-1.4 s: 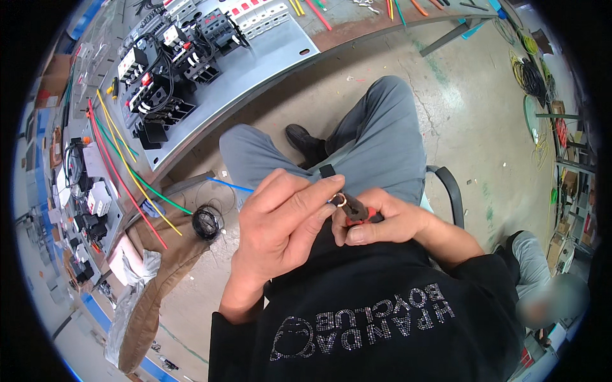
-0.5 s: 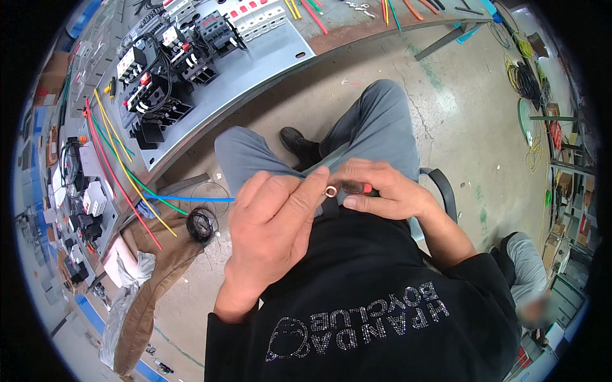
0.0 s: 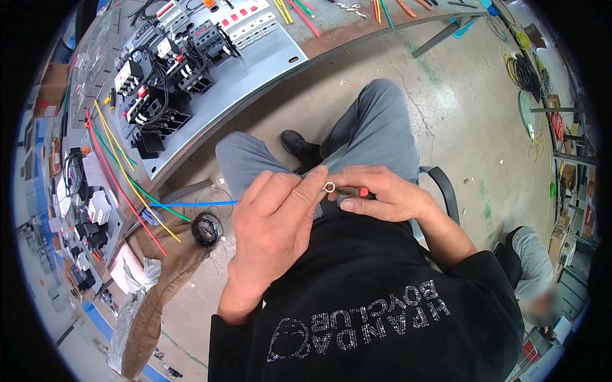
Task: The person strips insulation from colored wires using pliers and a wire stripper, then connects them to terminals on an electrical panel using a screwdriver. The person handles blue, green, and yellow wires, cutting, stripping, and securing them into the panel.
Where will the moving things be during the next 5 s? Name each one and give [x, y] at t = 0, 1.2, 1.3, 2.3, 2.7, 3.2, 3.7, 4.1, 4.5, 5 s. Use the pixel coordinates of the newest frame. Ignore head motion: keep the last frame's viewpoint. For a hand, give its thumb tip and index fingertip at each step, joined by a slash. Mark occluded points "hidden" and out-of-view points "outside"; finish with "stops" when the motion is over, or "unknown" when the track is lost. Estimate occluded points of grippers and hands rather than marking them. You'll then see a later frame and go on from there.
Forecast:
blue wire with looped copper end: [220, 203] [348, 186] [357, 186] [414, 138] [420, 155] [405, 159] [412, 163] [408, 159] [406, 153] [405, 153]
red and black needle-nose pliers: [355, 192] [412, 133] [424, 123] [457, 110] [469, 114] [463, 117] [461, 115] stops
left hand: [313, 194]/[323, 169] [382, 144]/[376, 146] [394, 135]/[390, 135] [405, 133]/[406, 134] [411, 151]/[417, 155] [405, 144]/[412, 151] [421, 134]/[429, 141] [417, 129]/[426, 136] [416, 123]/[426, 129] [413, 121]/[425, 127]
right hand: [345, 208]/[323, 183] [407, 145]/[403, 141] [419, 135]/[413, 133] [455, 108]/[443, 110] [462, 112]/[452, 116] [454, 112]/[444, 114] [452, 114]/[443, 119] [451, 111]/[442, 116] [456, 108]/[444, 111] [450, 111]/[438, 109]

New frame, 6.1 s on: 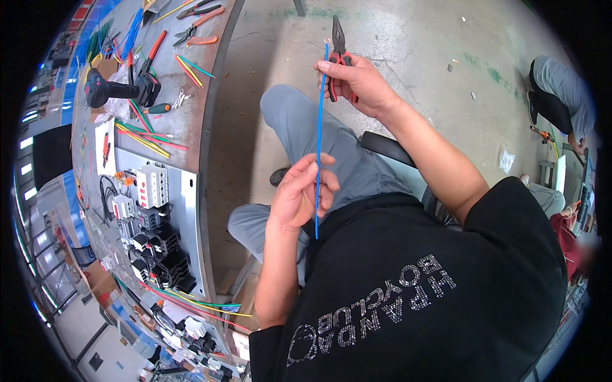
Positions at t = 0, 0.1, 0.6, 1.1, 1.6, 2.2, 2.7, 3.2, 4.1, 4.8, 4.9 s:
blue wire with looped copper end: [319, 139] [319, 141] [317, 127] [318, 129] [320, 127] [317, 124] [318, 131] [314, 133] [316, 116] [309, 116] [309, 116]
red and black needle-nose pliers: [339, 56] [337, 58] [327, 66] [326, 65] [328, 62] [329, 64] [327, 70] [324, 69] [326, 69] [318, 78] [318, 78]
left hand: [310, 161]/[329, 155] [309, 168]/[328, 163] [311, 182]/[332, 182] [317, 202]/[332, 203] [318, 202]/[332, 202] [316, 206]/[328, 207] [315, 194]/[326, 200] [310, 197]/[322, 201] [313, 174]/[330, 176] stops
right hand: [320, 65]/[315, 70] [319, 66]/[313, 71] [311, 78]/[305, 82] [312, 76]/[304, 82] [315, 74]/[306, 80] [313, 73]/[306, 79] [310, 84]/[309, 93] [313, 76]/[307, 86] [310, 80]/[306, 89] [306, 90]/[299, 98] [306, 90]/[299, 99]

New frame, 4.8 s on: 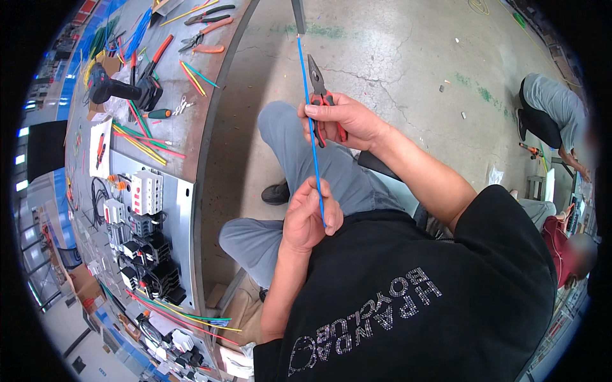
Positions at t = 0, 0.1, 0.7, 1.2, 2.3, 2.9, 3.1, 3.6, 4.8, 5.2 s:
blue wire with looped copper end: [311, 132] [311, 132] [313, 137] [310, 132] [308, 126] [302, 115] [301, 114] [304, 119] [324, 170] [328, 174]
red and black needle-nose pliers: [321, 95] [321, 96] [320, 98] [317, 99] [317, 102] [316, 112] [316, 113] [316, 105] [345, 74] [346, 72]
left hand: [311, 189]/[325, 192] [310, 187]/[326, 190] [313, 189]/[330, 189] [313, 186]/[329, 180] [312, 193]/[324, 186] [314, 191]/[326, 185] [312, 190]/[325, 184] [317, 193]/[327, 189] [315, 241]/[326, 245] [322, 249]/[331, 253]
right hand: [309, 106]/[301, 114] [310, 107]/[302, 115] [309, 111]/[302, 120] [306, 116]/[301, 123] [307, 123]/[299, 126] [311, 146]/[306, 141] [310, 147]/[303, 140] [309, 124]/[300, 128] [332, 77]/[313, 71] [336, 79]/[319, 76]

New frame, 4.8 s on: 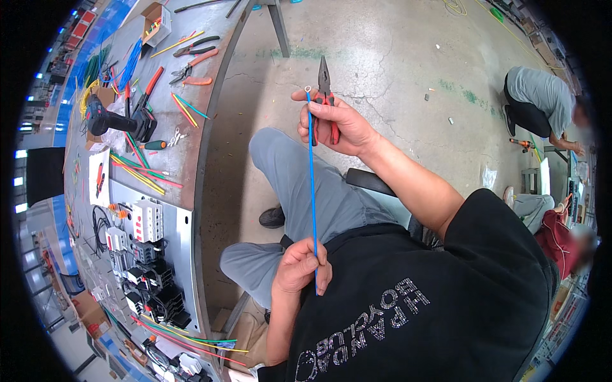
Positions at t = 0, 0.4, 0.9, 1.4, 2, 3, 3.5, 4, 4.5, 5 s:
blue wire with looped copper end: [313, 191] [316, 195] [317, 195] [313, 194] [309, 191] [278, 235] [268, 239] [264, 244] [268, 246] [281, 281]
red and black needle-nose pliers: [325, 97] [326, 96] [326, 95] [326, 94] [325, 95] [286, 167] [287, 174] [288, 177] [287, 176] [294, 194]
left hand: [310, 259]/[321, 262] [317, 266]/[326, 269] [317, 266]/[328, 269] [313, 260]/[323, 263] [307, 262]/[315, 258] [270, 210]/[284, 208] [260, 217]/[268, 214] [261, 224]/[265, 221] [267, 227]/[270, 222] [272, 219]/[270, 213]
right hand: [313, 102]/[296, 97] [316, 103]/[301, 102] [320, 95]/[301, 100] [319, 90]/[304, 99] [316, 95]/[301, 101] [280, 185]/[272, 183] [284, 190]/[271, 181] [285, 189]/[266, 173] [284, 186]/[262, 170] [288, 205]/[274, 196]

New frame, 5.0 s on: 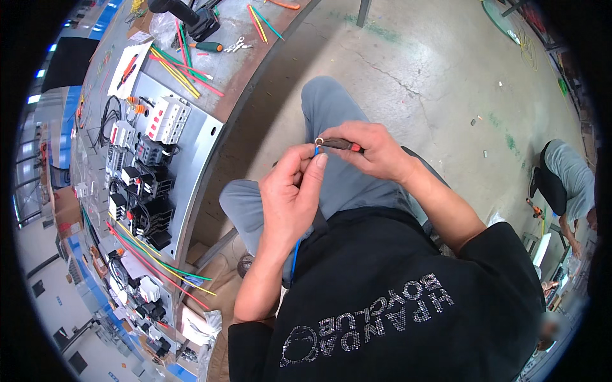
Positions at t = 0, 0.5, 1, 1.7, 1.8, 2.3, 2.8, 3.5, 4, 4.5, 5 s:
blue wire with looped copper end: [301, 229] [290, 254] [283, 258] [314, 186] [321, 188] [337, 174] [342, 174] [346, 169] [350, 167] [347, 130] [356, 100]
red and black needle-nose pliers: [347, 145] [348, 154] [349, 161] [353, 101] [355, 101] [375, 84] [379, 81] [389, 77] [390, 77] [373, 83] [368, 94]
left hand: [319, 158]/[319, 153] [320, 165]/[321, 157] [318, 173]/[320, 166] [319, 149]/[327, 152] [328, 148]/[336, 153] [331, 169]/[342, 174] [328, 195]/[340, 204] [324, 213]/[344, 212] [323, 225]/[339, 224] [334, 187]/[348, 189] [348, 146]/[363, 153]
right hand: [335, 153]/[326, 138] [335, 165]/[330, 153] [334, 172]/[329, 161] [338, 112]/[331, 115] [341, 109]/[334, 112] [359, 86]/[357, 94] [365, 79]/[361, 86] [377, 71]/[371, 78] [378, 70]/[375, 79] [362, 81]/[355, 87] [361, 87]/[352, 96]

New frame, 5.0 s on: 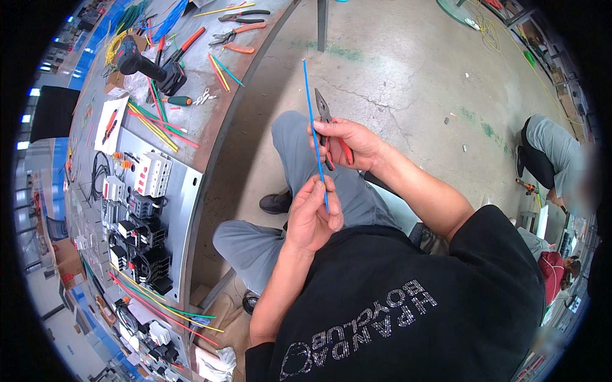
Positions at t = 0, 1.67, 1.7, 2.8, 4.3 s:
blue wire with looped copper end: [315, 135] [206, 223] [207, 222] [242, 134] [183, 48]
red and black needle-nose pliers: [327, 125] [198, 67] stops
left hand: [314, 179]/[329, 183] [267, 256]/[271, 250] [269, 254]/[273, 248] [285, 240]/[288, 234] [207, 272]/[210, 267]
right hand: [318, 120]/[311, 131] [181, 116]/[191, 115] [188, 134]/[198, 134] [260, 167]/[258, 167] [223, 116]/[223, 105]

